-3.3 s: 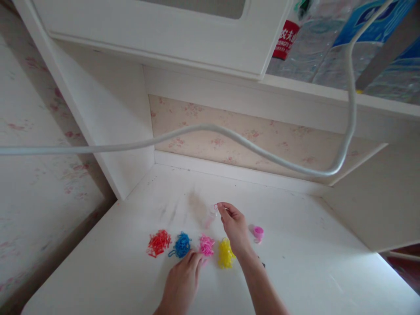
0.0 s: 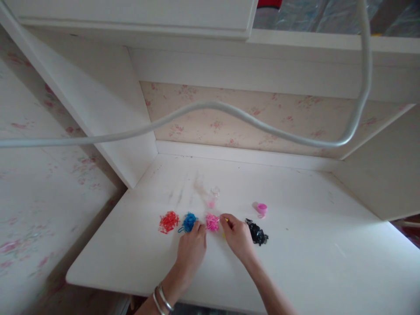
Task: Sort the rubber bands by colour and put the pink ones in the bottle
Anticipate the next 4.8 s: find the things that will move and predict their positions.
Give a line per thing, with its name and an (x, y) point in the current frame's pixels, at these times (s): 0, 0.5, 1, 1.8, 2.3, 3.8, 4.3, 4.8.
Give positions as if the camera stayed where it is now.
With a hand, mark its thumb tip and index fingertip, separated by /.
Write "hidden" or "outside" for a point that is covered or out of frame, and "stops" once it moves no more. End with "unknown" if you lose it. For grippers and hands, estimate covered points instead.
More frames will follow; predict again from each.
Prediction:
pink rubber band: hidden (203, 218) (212, 198) hidden hidden hidden hidden hidden
pink rubber band: hidden hidden hidden (228, 206) (220, 187) hidden hidden hidden
left hand: (202, 232)/(206, 230) (201, 222)/(203, 221) (210, 197)/(211, 199) (206, 199)/(208, 200) (197, 230)/(199, 231) (212, 189)/(215, 189) (209, 221)/(211, 220) (211, 234)/(212, 236)
right hand: (222, 217)/(219, 218) (221, 228)/(220, 233) (224, 230)/(219, 232) (234, 209)/(229, 210) (227, 189)/(225, 189) (222, 230)/(219, 233) (222, 235)/(220, 236) (223, 232)/(221, 233)

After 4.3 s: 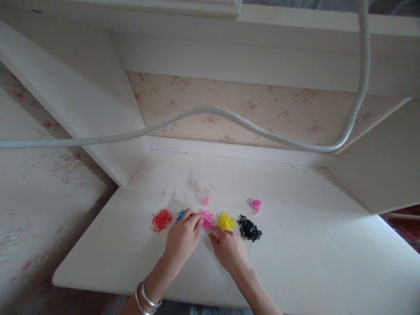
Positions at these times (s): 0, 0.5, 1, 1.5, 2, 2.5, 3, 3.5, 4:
pink rubber band: hidden hidden (213, 217) (213, 185) hidden hidden hidden hidden hidden
pink rubber band: hidden hidden hidden hidden hidden hidden hidden (219, 211) (209, 185)
left hand: (200, 219)/(203, 217) (203, 232)/(205, 234) (201, 231)/(203, 230) (195, 238)/(198, 237) stops
right hand: (214, 233)/(213, 233) (215, 229)/(214, 230) (217, 219)/(213, 222) (217, 185)/(216, 186) (220, 195)/(218, 197) (215, 227)/(215, 231) (214, 227)/(215, 232) (222, 212)/(220, 214) (213, 188)/(213, 188)

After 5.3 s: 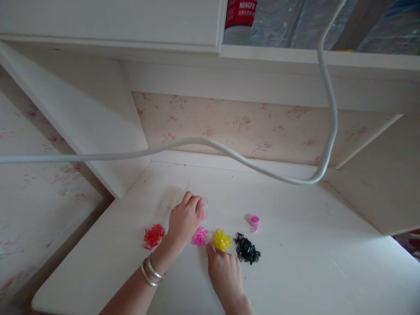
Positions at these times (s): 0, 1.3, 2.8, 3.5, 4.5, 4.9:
pink rubber band: hidden hidden hidden hidden (215, 233) (205, 202)
pink rubber band: hidden hidden hidden (198, 245) (197, 248) (200, 262)
left hand: (201, 201)/(201, 202) (201, 244)/(200, 246) (187, 243)/(193, 242) (195, 245)/(198, 246) (197, 253)/(199, 254) (198, 260)/(199, 261)
right hand: (218, 255)/(209, 249) (214, 250)/(211, 252) (205, 209)/(205, 207) (206, 247)/(205, 261) (218, 238)/(213, 236) (210, 205)/(208, 203)

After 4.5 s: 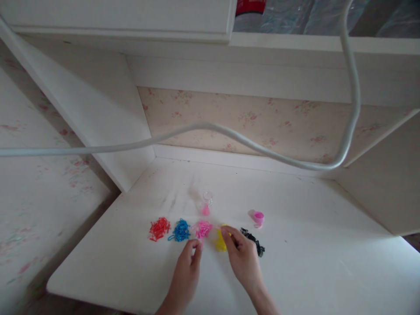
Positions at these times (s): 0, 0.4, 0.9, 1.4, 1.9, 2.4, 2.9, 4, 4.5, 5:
pink rubber band: (220, 227) (210, 197) hidden hidden hidden hidden hidden hidden hidden hidden
pink rubber band: (201, 242) (204, 255) (204, 257) (205, 255) (201, 203) (205, 193) (210, 194) hidden hidden hidden
left hand: (202, 246)/(203, 247) (203, 253)/(203, 254) (203, 256)/(202, 260) (203, 255)/(202, 257) (198, 201)/(194, 199) (201, 194)/(199, 190) (206, 191)/(206, 187) (195, 214)/(196, 214) (195, 245)/(196, 242) (193, 243)/(196, 241)
right hand: (224, 232)/(218, 231) (216, 199)/(213, 198) (213, 197)/(211, 194) (216, 206)/(214, 205) (205, 249)/(203, 242) (205, 249)/(201, 239) (209, 248)/(206, 239) (210, 247)/(207, 248) (211, 246)/(207, 248) (215, 219)/(212, 220)

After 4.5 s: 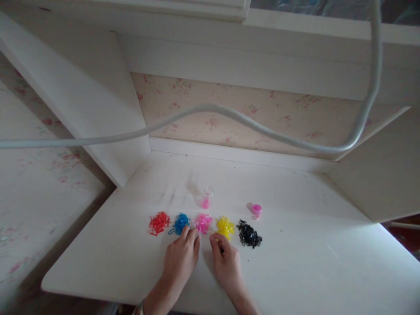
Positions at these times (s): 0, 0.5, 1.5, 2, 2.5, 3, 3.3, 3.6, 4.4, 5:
pink rubber band: hidden hidden (190, 235) (191, 239) (200, 221) (205, 184) (208, 186) (208, 187) (207, 188) hidden
left hand: (197, 237)/(197, 235) (195, 235)/(197, 234) (187, 240)/(191, 238) (190, 240)/(190, 238) (197, 222)/(197, 221) (204, 187)/(204, 185) (207, 188)/(206, 186) (205, 190)/(206, 189) (204, 188)/(207, 188) (207, 191)/(212, 189)
right hand: (213, 238)/(209, 240) (218, 212)/(214, 212) (209, 190)/(208, 191) (201, 246)/(202, 238) (204, 245)/(201, 246) stops

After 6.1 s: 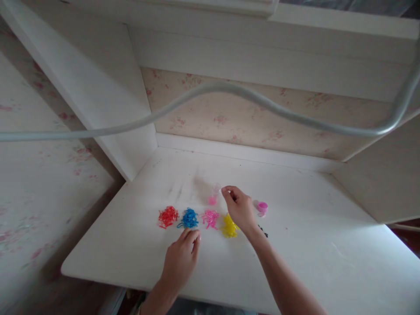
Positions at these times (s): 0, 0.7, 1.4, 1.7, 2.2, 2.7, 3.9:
pink rubber band: hidden hidden hidden (216, 226) (224, 230) (225, 238) (221, 187)
left hand: (197, 237)/(202, 237) (200, 234)/(202, 235) (199, 215)/(199, 218) (198, 214)/(199, 218) (203, 205)/(204, 207) (217, 184)/(217, 185) (206, 230)/(208, 228)
right hand: (225, 189)/(223, 192) (223, 185)/(220, 187) (221, 232)/(218, 234) (221, 231)/(219, 236) (230, 237)/(224, 237) (231, 247)/(226, 245) (225, 188)/(222, 191)

